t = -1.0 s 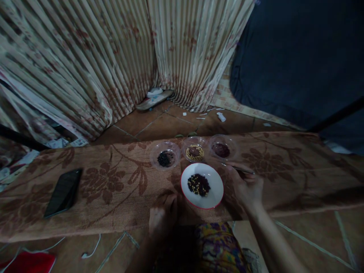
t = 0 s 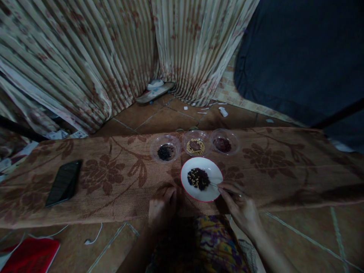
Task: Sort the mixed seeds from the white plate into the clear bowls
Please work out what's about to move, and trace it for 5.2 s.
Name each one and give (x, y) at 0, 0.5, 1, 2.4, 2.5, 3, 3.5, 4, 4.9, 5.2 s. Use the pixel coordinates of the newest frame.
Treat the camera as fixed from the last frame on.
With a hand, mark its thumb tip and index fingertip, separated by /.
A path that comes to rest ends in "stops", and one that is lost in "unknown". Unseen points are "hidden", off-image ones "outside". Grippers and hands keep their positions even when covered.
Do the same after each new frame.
metal tweezers: (225, 190) (226, 190) (226, 190) (198, 149) (208, 156) (226, 190) stops
right hand: (221, 189)/(217, 188) (221, 190)/(217, 189) (222, 191)/(218, 189) (191, 149)/(188, 148) (197, 154)/(195, 153) (220, 190)/(218, 189) stops

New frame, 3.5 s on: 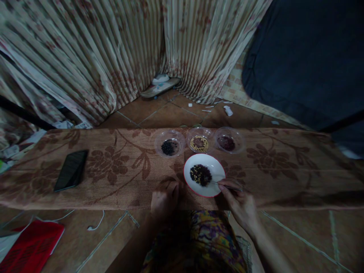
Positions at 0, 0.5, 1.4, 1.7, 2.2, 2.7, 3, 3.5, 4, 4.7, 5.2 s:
metal tweezers: (226, 187) (226, 185) (225, 185) (225, 186) (226, 186) (226, 187) (228, 180) (218, 159) (229, 189) (226, 190) (229, 177)
right hand: (221, 186)/(217, 185) (222, 185)/(219, 184) (220, 186)/(218, 185) (220, 186)/(217, 185) (220, 186)/(217, 185) (221, 187)/(217, 185) (221, 179)/(219, 178) (207, 157)/(205, 156) (224, 190)/(222, 189) (221, 190)/(219, 189) (221, 175)/(219, 175)

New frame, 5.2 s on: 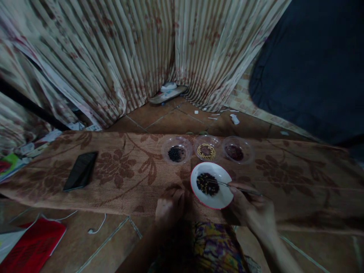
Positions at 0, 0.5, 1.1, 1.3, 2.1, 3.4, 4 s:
metal tweezers: (239, 189) (236, 170) (238, 200) (234, 198) (234, 199) (227, 200) (225, 195)
right hand: (230, 186)/(228, 186) (224, 168)/(222, 167) (232, 200)/(228, 199) (229, 199)/(225, 197) (229, 198)/(226, 197) (223, 200)/(220, 198) (221, 195)/(219, 195)

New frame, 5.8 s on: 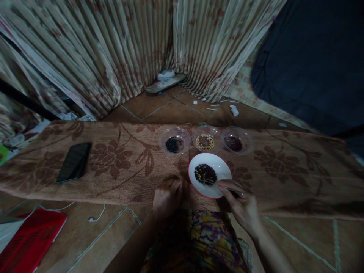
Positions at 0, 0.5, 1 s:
metal tweezers: (226, 187) (231, 187) (216, 151)
right hand: (220, 187)/(217, 186) (224, 185)/(221, 185) (207, 148)/(204, 148)

